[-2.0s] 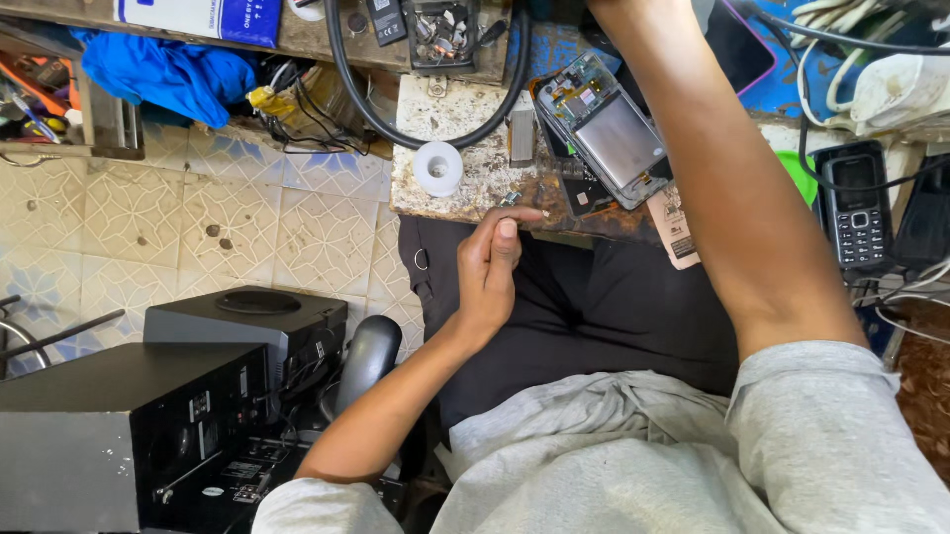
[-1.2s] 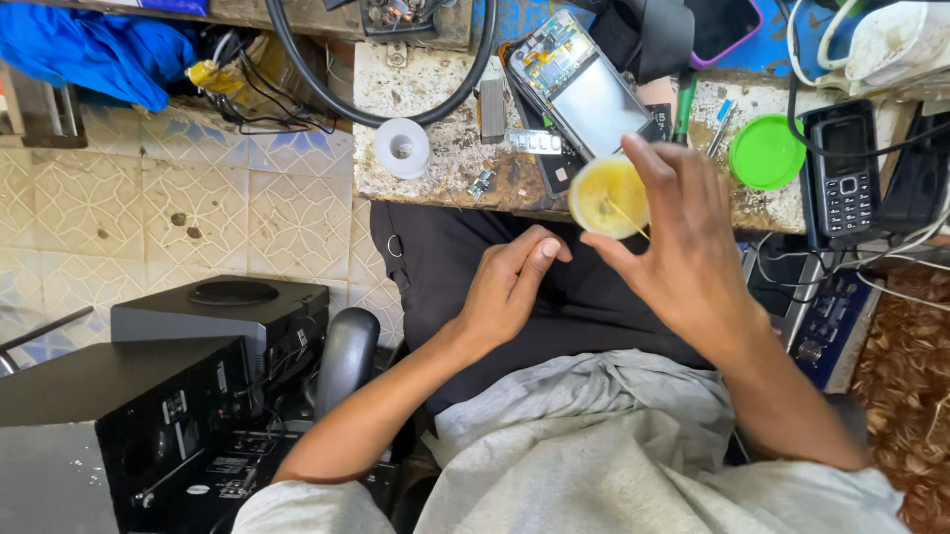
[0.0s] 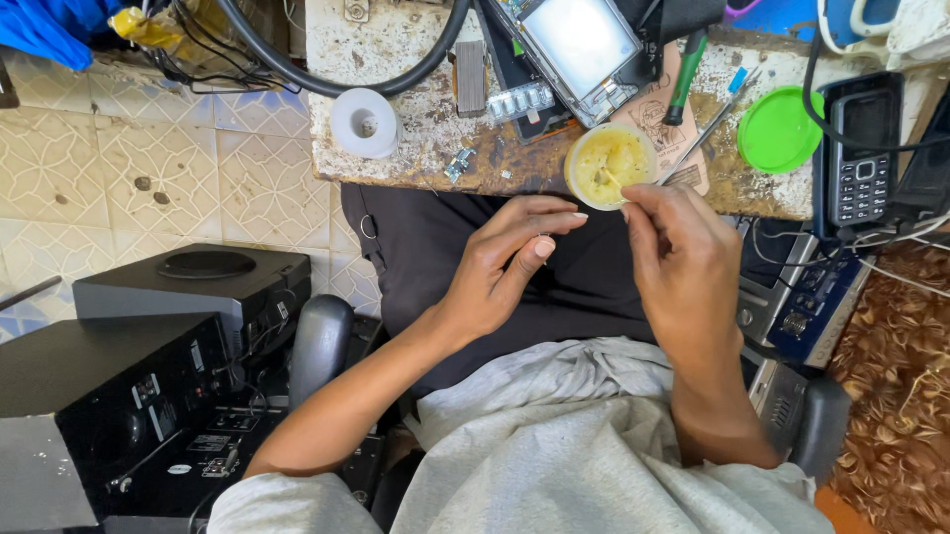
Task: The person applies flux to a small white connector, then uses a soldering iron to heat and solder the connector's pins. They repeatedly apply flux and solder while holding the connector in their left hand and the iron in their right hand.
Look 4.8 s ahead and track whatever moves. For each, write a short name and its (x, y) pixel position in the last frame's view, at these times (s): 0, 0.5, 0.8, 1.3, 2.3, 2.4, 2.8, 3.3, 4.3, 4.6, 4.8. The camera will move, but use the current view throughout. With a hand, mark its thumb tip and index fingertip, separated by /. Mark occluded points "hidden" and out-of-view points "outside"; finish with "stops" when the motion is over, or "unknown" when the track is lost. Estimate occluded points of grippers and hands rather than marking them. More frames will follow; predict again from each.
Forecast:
thin wooden applicator stick: (615, 181) (631, 176) (626, 169) (637, 176) (626, 225) (604, 233) (580, 235) (578, 232) stops
left hand: (547, 236)/(581, 213) (544, 247)/(583, 223) (543, 246)/(583, 226) (522, 236)/(553, 227) (532, 238)/(542, 230) stops
right hand: (630, 202)/(624, 194) (663, 189)/(656, 180) (652, 179)/(647, 176) (679, 193)/(669, 191) (662, 221)/(653, 215) (642, 233)/(632, 227) (617, 233)/(604, 230) (613, 231)/(599, 226) (612, 230)/(607, 224) stops

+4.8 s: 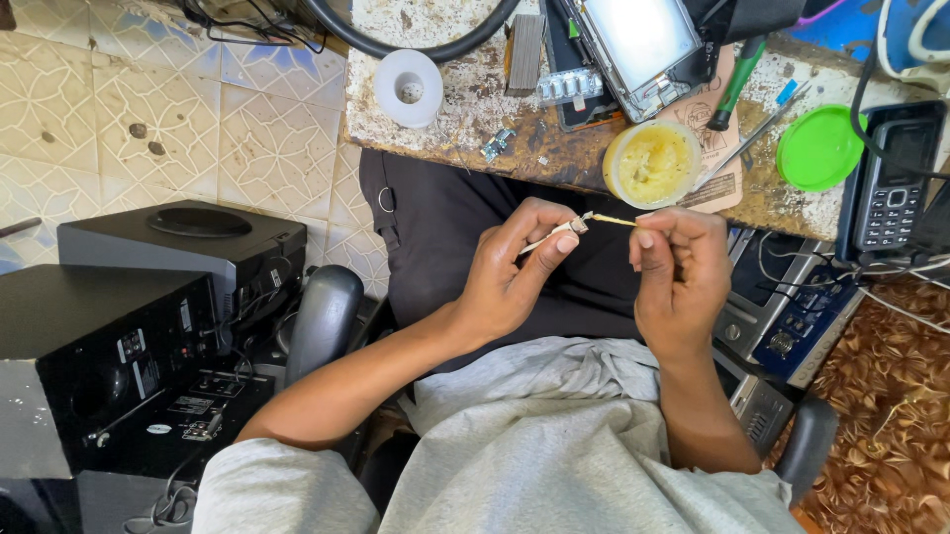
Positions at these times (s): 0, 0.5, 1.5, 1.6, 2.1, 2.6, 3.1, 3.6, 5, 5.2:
left hand: (568, 234)/(579, 226) (569, 233)/(578, 223) (570, 232)/(579, 222) (571, 232)/(580, 222) (569, 233)/(580, 223) (560, 230)/(587, 231) (548, 223)/(582, 243) stops
right hand: (651, 226)/(646, 219) (652, 231)/(648, 221) (652, 233)/(647, 227) (649, 234)/(643, 226) (644, 236)/(635, 227) (658, 233)/(650, 224) (636, 237)/(627, 231) stops

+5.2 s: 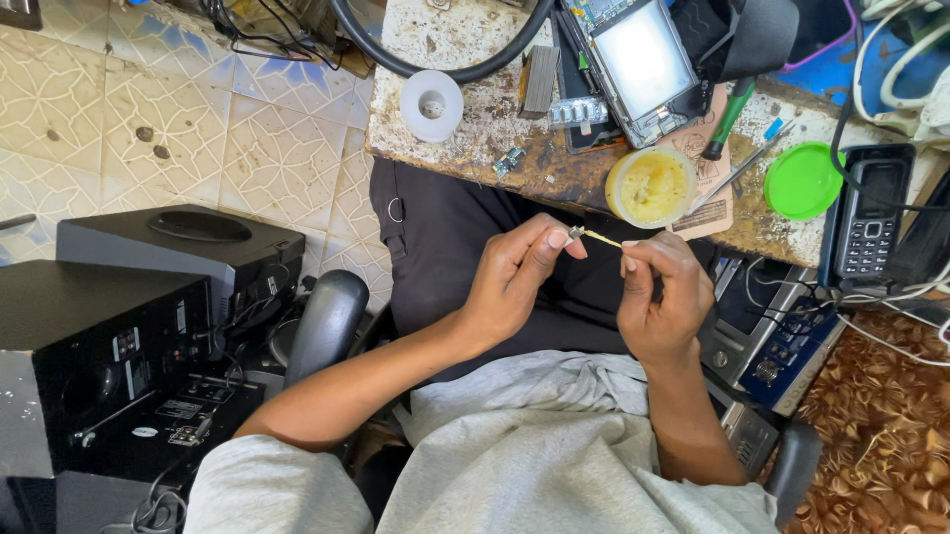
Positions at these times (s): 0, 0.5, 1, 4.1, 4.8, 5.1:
thin wooden applicator stick: (604, 239) (608, 236) (613, 235) (648, 208) stops
small white connector with metal tip: (573, 233) (571, 233) (572, 232) (511, 273) (520, 307) (520, 302)
soldering iron: hidden hidden hidden (798, 376) (682, 414) (663, 417)
left hand: (556, 229)/(586, 246) (553, 227)/(585, 243) (554, 229)/(585, 245) (497, 284)/(505, 303) (518, 312)/(509, 328) (516, 306)/(510, 324)
right hand: (634, 252)/(625, 241) (643, 252)/(631, 241) (644, 252)/(635, 241) (830, 482)/(864, 413) (683, 441)/(719, 442) (661, 437)/(693, 462)

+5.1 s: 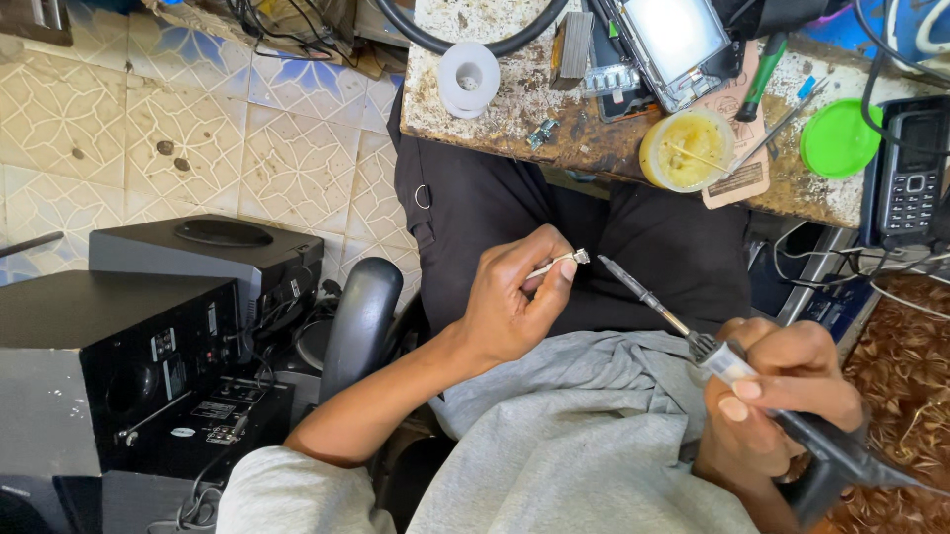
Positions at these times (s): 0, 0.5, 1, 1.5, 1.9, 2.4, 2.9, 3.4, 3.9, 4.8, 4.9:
small white connector with metal tip: (572, 258) (571, 260) (572, 260) (573, 260) (574, 260) (575, 262) (589, 267) (596, 284) (598, 312) (596, 296) (596, 295)
soldering iron: (723, 362) (705, 370) (706, 369) (704, 368) (705, 366) (707, 369) (797, 349) (797, 334) (787, 331) (786, 364) (784, 365)
left hand: (570, 260)/(561, 282) (571, 261)/(559, 283) (571, 262)/(559, 285) (572, 262)/(560, 285) (572, 262)/(560, 286) (574, 263)/(561, 286) (578, 253)/(555, 294) (592, 289)/(566, 309) (594, 318)/(567, 325) (599, 302)/(560, 315) (599, 301)/(560, 314)
right hand: (722, 383)/(758, 403) (703, 393)/(721, 402) (705, 397)/(720, 403) (703, 396)/(721, 403) (706, 392)/(722, 403) (709, 394)/(723, 402) (825, 365)/(844, 354) (839, 332)/(832, 329) (832, 324)/(818, 322) (821, 375)/(825, 371) (822, 374)/(834, 370)

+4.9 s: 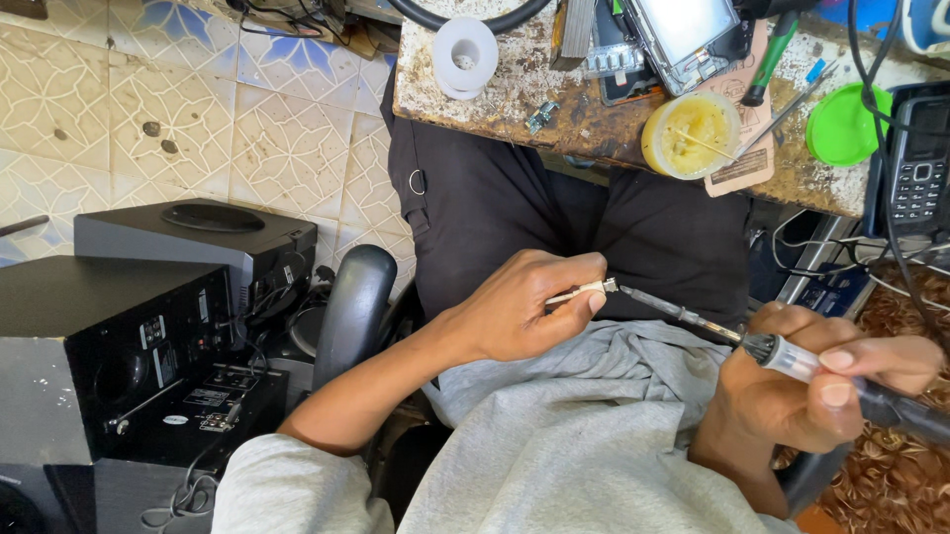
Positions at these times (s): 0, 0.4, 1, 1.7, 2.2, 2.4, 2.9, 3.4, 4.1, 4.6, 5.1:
soldering iron: (788, 359) (781, 356) (774, 360) (769, 363) stops
right hand: (828, 369)/(840, 365) (818, 366)/(832, 363) (807, 376)/(827, 370) (800, 380)/(825, 375) (802, 381)/(824, 376) (801, 380)/(828, 375) (799, 378)/(823, 376) stops

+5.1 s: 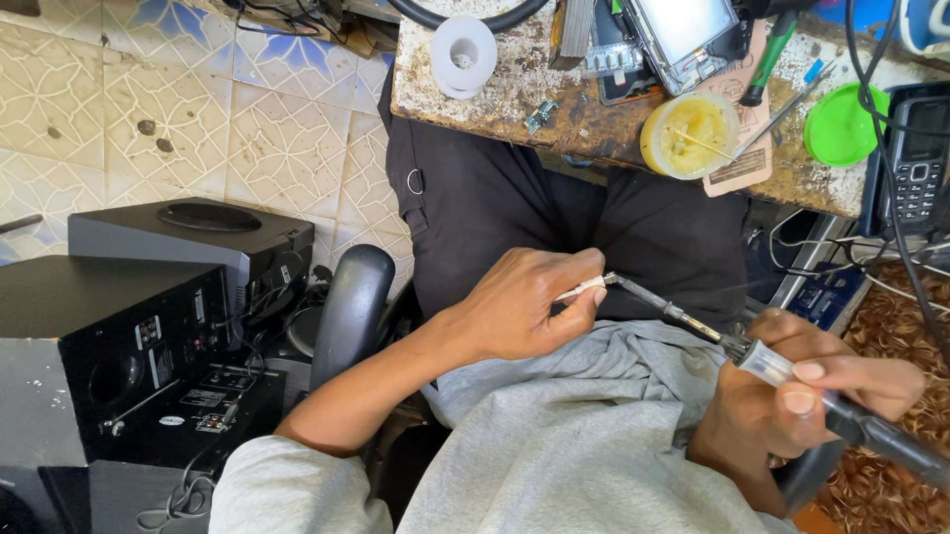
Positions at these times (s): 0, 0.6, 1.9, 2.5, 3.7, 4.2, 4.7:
soldering iron: (763, 363) (765, 363) (810, 366) (816, 361) (812, 366) (799, 365) (799, 367)
left hand: (593, 292)/(565, 298) (595, 293)/(566, 298) (594, 286)/(568, 298) (601, 279)/(625, 267) (598, 285)/(586, 294) stops
right hand: (797, 377)/(816, 375) (799, 375)/(823, 375) (845, 389)/(841, 386) (862, 384)/(848, 375) (863, 387)/(839, 375) (842, 388)/(835, 369) (835, 387)/(827, 374)

